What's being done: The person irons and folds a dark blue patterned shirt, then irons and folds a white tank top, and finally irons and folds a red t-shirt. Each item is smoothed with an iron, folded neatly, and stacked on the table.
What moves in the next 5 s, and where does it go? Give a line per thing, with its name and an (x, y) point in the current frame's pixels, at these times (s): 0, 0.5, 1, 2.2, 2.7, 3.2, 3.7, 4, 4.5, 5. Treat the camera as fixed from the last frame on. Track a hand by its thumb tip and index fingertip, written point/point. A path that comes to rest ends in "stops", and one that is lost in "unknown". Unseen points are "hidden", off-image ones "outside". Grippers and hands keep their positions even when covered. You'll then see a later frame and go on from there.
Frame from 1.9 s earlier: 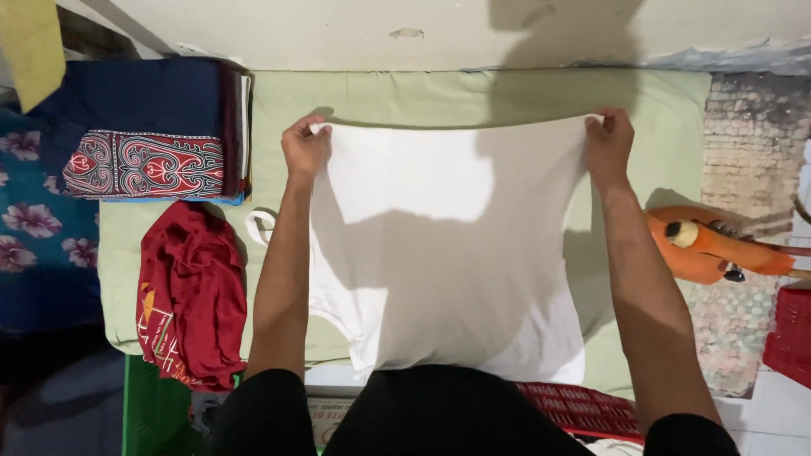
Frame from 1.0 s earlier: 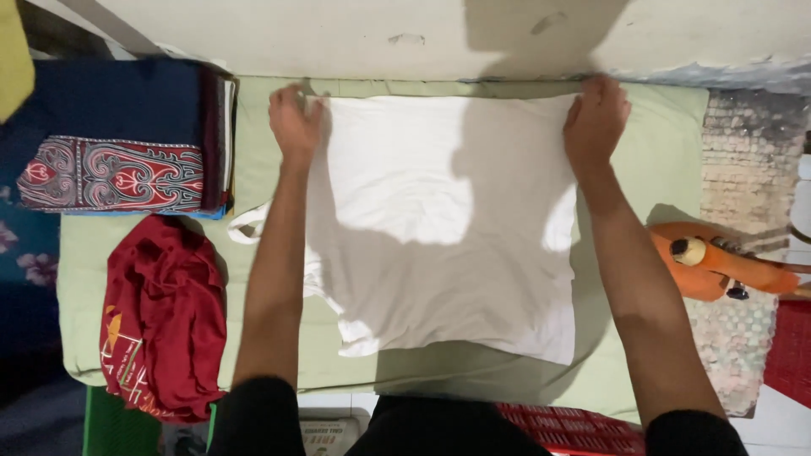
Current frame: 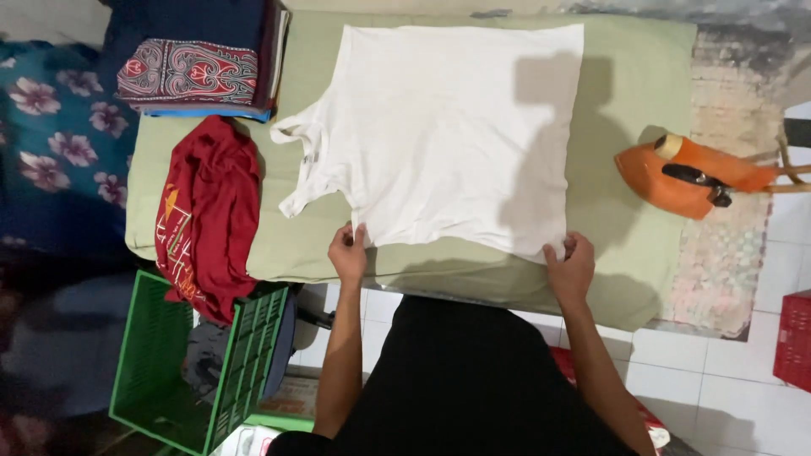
white tank top: (450, 137) (451, 148) (448, 166) (446, 171) (450, 170) (454, 167) (470, 165) (491, 161) (510, 157) (495, 157)
left hand: (362, 227)/(357, 228) (340, 242)/(340, 241) (345, 253)/(345, 259) (337, 238)/(329, 237) (342, 257)/(324, 247) (517, 104)/(534, 93) (556, 60)/(565, 58) (582, 32)/(588, 28) (611, 44)/(635, 18) (571, 174)/(585, 134)
right hand: (546, 246)/(570, 235) (573, 273)/(583, 255) (564, 280)/(571, 277) (583, 266)/(594, 262) (559, 293)/(573, 289) (555, 270)/(563, 285) (550, 277)/(561, 288) (539, 295)/(546, 308) (561, 297)/(583, 298) (546, 212)/(585, 193)

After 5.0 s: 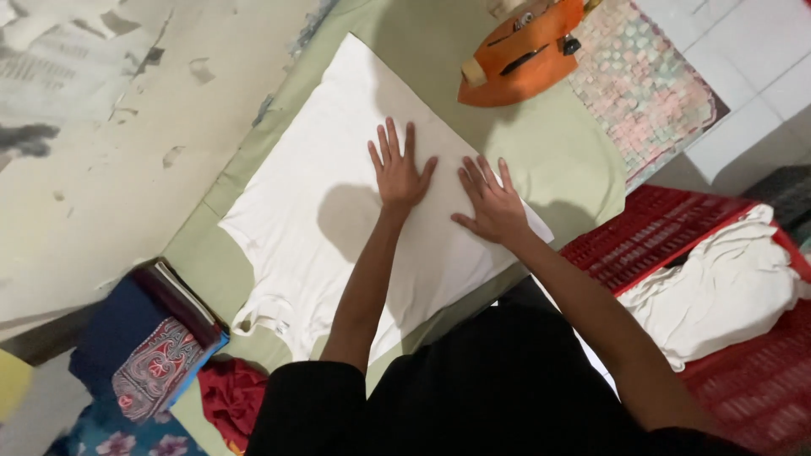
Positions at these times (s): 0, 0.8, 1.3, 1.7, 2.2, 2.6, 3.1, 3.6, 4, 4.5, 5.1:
white tank top: (374, 209) (356, 233) (348, 237) (345, 236) (338, 235) (336, 233) (331, 240) (356, 240) (356, 256) (331, 223) (325, 218)
left hand: (437, 159)/(411, 123) (372, 359)/(367, 345) (286, 356)/(262, 392) (265, 367)/(255, 370) (235, 314)/(212, 340) (229, 341)/(224, 343) (280, 315)/(252, 307) (377, 353)/(371, 345) (375, 375)/(371, 370) (297, 314)/(283, 308) (307, 317)/(302, 296)
right hand: (447, 216)/(458, 169) (537, 255)/(509, 251) (547, 246)/(522, 241) (541, 252)/(513, 249) (405, 253)/(390, 236) (393, 257)/(386, 234) (414, 269)/(392, 243) (520, 255)/(491, 255) (535, 262)/(518, 259) (452, 163)/(452, 137) (448, 166)/(434, 168)

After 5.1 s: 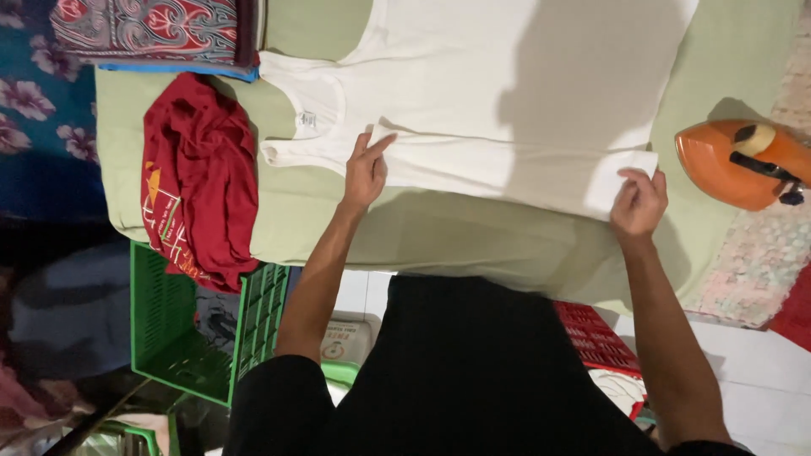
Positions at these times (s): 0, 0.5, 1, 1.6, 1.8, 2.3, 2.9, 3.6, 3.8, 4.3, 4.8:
white tank top: (501, 101) (497, 100) (495, 96) (496, 101) (492, 102) (479, 117) (482, 139) (478, 138) stops
left hand: (374, 155)/(392, 135) (401, 173)/(380, 137) (427, 184)/(397, 135) (445, 15)/outside outside (390, 9)/(380, 7) (377, 133)/(378, 120) (390, 135)/(380, 114) (371, 84)/(346, 68) (383, 72)/(338, 44) (407, 80)/(406, 63)
right hand: (638, 182)/(621, 170) (616, 185)/(635, 161) (566, 200)/(609, 158) (601, 58)/(639, 9) (623, 27)/outside (639, 20)/(653, 6) (645, 144)/(630, 126) (615, 170)/(622, 159) (650, 114)/(669, 99) (645, 96)/(659, 81) (655, 92)/(652, 81)

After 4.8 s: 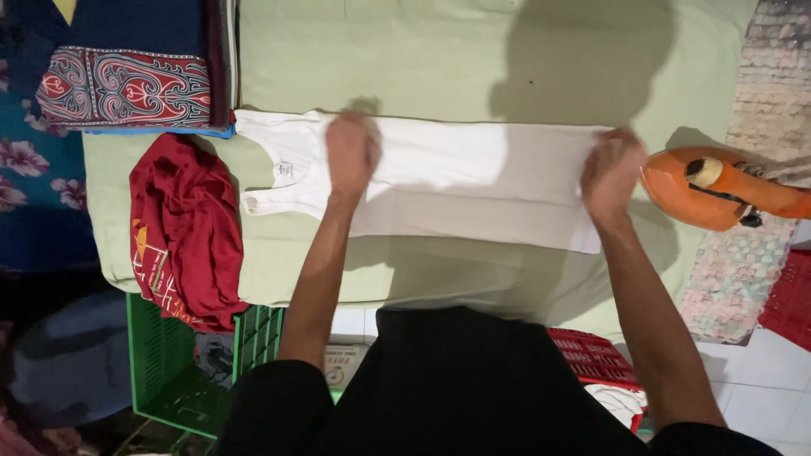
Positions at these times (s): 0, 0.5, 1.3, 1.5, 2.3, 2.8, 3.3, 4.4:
orange steam iron: (707, 189) (707, 189) (707, 189) (709, 190) (478, 183) (399, 163) (624, 183) (360, 226)
left hand: (372, 135)/(369, 121) (370, 198)/(366, 159) (417, 182)/(416, 136) (410, 173)/(394, 126) (329, 193)/(306, 135) (265, 204)/(233, 174) (316, 139)/(316, 110) (249, 201)/(233, 185)
right hand: (603, 142)/(600, 131) (550, 175)/(594, 132) (617, 171)/(643, 134) (698, 202)/(719, 163) (456, 169)/(483, 142) (381, 156)/(400, 138) (611, 200)/(661, 163) (318, 233)/(327, 211)

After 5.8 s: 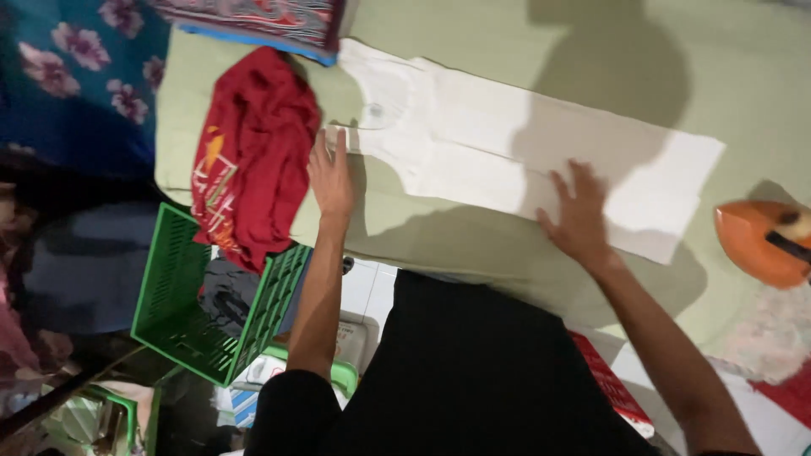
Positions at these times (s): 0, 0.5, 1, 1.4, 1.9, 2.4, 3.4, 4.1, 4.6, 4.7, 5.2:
white tank top: (526, 152) (498, 148) (519, 153) (555, 161) (560, 168) (559, 163) (549, 160) (554, 163) (549, 165) (549, 166) (559, 169)
left hand: (337, 156)/(342, 134) (332, 140)/(338, 118) (360, 71)/(344, 57) (455, 83)/(463, 50) (448, 77)/(450, 77) (451, 79)/(451, 68) (423, 168)/(445, 109) (459, 198)/(487, 159) (489, 181)/(493, 160) (489, 181)/(498, 161) (509, 166)/(511, 133)
right hand: (539, 213)/(553, 174) (347, 141)/(350, 128) (388, 144)/(397, 130) (482, 166)/(488, 152) (489, 99)/(506, 94) (502, 76)/(528, 69) (486, 170)/(496, 164) (525, 194)/(540, 171) (539, 185)/(540, 180) (540, 184)/(538, 175) (559, 185)/(576, 157)

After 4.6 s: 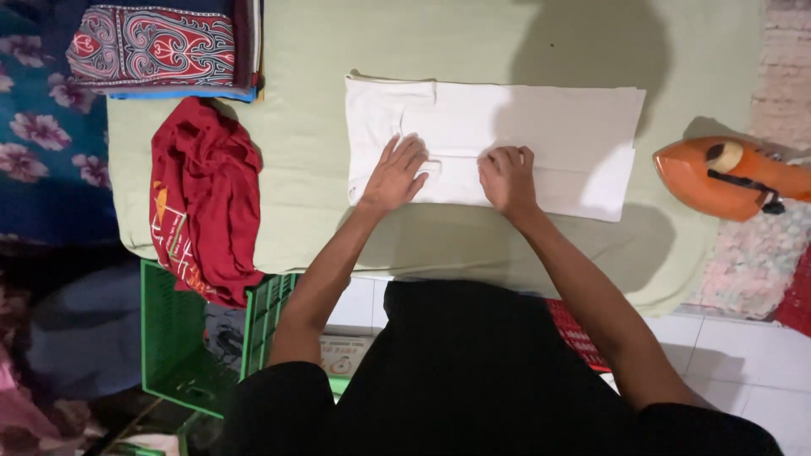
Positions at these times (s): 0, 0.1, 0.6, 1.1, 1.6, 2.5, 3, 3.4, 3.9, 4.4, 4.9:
white tank top: (492, 146) (493, 147) (501, 145) (500, 142) (499, 147) (490, 139) (486, 140) (497, 142) (414, 134) (416, 133) (419, 139)
left hand: (430, 175)/(429, 154) (430, 175)/(433, 154) (438, 157)/(431, 125) (436, 127)/(415, 89) (410, 130)/(417, 99) (459, 140)/(474, 113) (602, 96)/(620, 89) (591, 86)/(606, 95) (356, 89)/(368, 89) (396, 95)/(407, 78) (481, 89)/(477, 89)
right hand: (482, 168)/(481, 163) (481, 167)/(476, 158) (493, 165)/(501, 135) (514, 167)/(532, 134) (420, 175)/(410, 164) (557, 179)/(588, 165) (600, 165)/(623, 166) (594, 170)/(597, 157) (358, 177)/(370, 138) (422, 197)/(446, 201) (467, 201)/(475, 193)

